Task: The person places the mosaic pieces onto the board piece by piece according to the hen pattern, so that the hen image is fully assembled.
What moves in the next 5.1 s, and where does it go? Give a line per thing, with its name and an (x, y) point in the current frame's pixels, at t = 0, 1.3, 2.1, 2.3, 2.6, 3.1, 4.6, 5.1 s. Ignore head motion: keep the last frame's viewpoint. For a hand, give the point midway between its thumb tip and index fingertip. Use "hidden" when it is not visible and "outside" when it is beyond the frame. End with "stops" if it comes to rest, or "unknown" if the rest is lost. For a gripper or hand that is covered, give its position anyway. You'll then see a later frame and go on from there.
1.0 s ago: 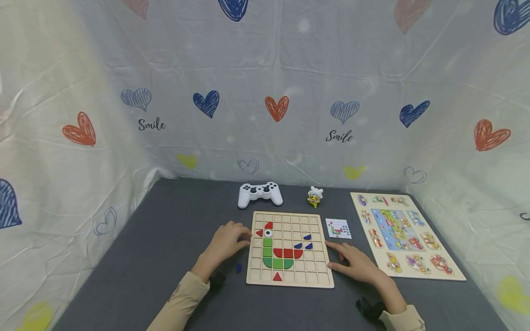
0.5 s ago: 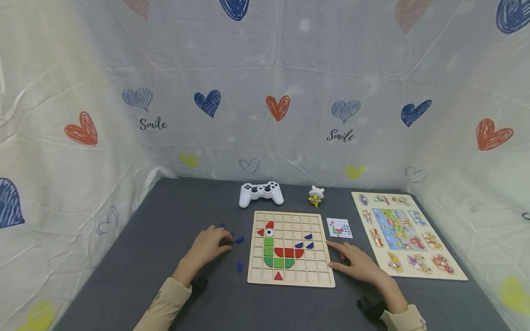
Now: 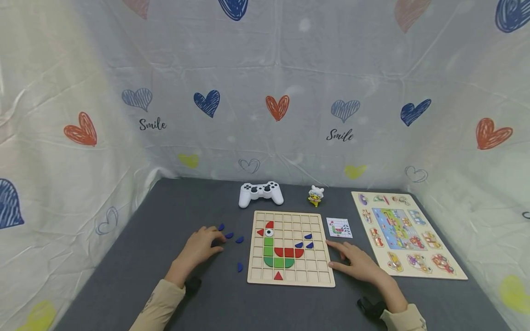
blue half-round mosaic piece: (216, 243) (229, 242) (248, 241) (254, 242) (261, 244) (280, 246) hidden (313, 255)
left hand: (222, 247) (229, 246) (250, 246) (256, 247) (262, 249) (281, 249) (314, 257) (312, 257)

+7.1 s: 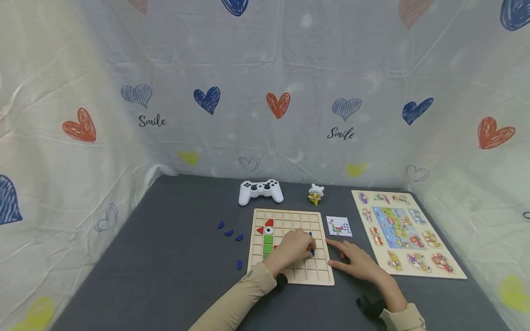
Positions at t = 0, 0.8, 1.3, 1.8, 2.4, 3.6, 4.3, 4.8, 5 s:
blue half-round mosaic piece: (220, 225) (220, 225) (220, 225) (220, 225) hidden (221, 224) (238, 226) (253, 231) (259, 233)
left hand: (312, 254) (306, 250) (284, 246) (254, 236) (227, 226) (219, 225) (238, 228) (253, 232) (258, 235)

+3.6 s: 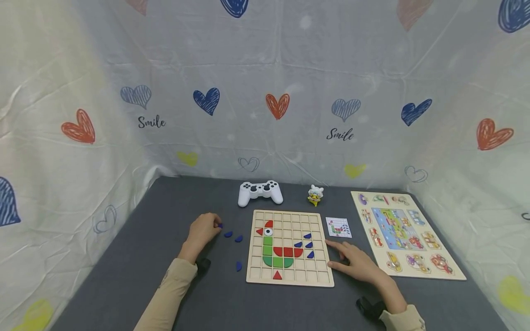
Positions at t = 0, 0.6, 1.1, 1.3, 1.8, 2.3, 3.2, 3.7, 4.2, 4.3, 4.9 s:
blue half-round mosaic piece: (220, 225) (238, 227) (253, 232) (258, 234) (271, 238) (287, 243) (308, 237) (314, 237) stops
left hand: (218, 226) (237, 230) (252, 234) (258, 236) (272, 240) (287, 244) (309, 239) (315, 238) (316, 235) (316, 234) (316, 239)

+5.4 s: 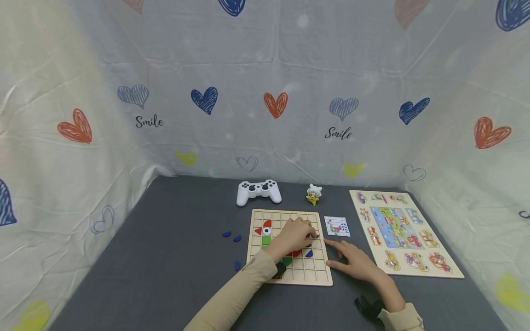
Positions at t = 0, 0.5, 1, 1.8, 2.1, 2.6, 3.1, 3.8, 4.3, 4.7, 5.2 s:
blue half-round mosaic piece: (227, 234) (227, 234) (227, 234) (227, 234) (227, 234) (227, 234) (226, 233) (240, 234) (257, 237) (269, 237) (283, 239)
left hand: (313, 241) (303, 242) (283, 239) (252, 238) (241, 236) (229, 234) (226, 236) (240, 238) (257, 239) (269, 241) (284, 242)

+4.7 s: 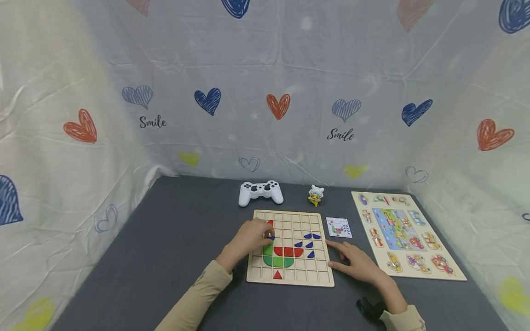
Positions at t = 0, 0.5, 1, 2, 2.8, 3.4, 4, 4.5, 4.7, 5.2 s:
blue half-round mosaic piece: (271, 237) (285, 240) (299, 239) (318, 243) stops
left hand: (271, 241) (286, 242) (300, 242) (318, 248) (317, 249) (312, 250) (293, 248) (271, 249) (263, 250) (243, 258)

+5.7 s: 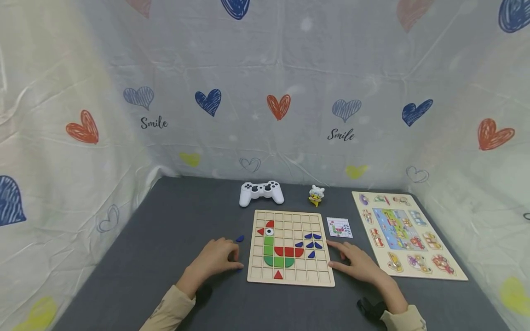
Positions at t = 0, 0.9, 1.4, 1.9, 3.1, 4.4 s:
blue half-round mosaic piece: (239, 263) (241, 263) (247, 259) (266, 257) (306, 256) (321, 254)
left hand: (237, 265) (238, 267) (246, 262) (266, 260) (307, 260) (320, 258)

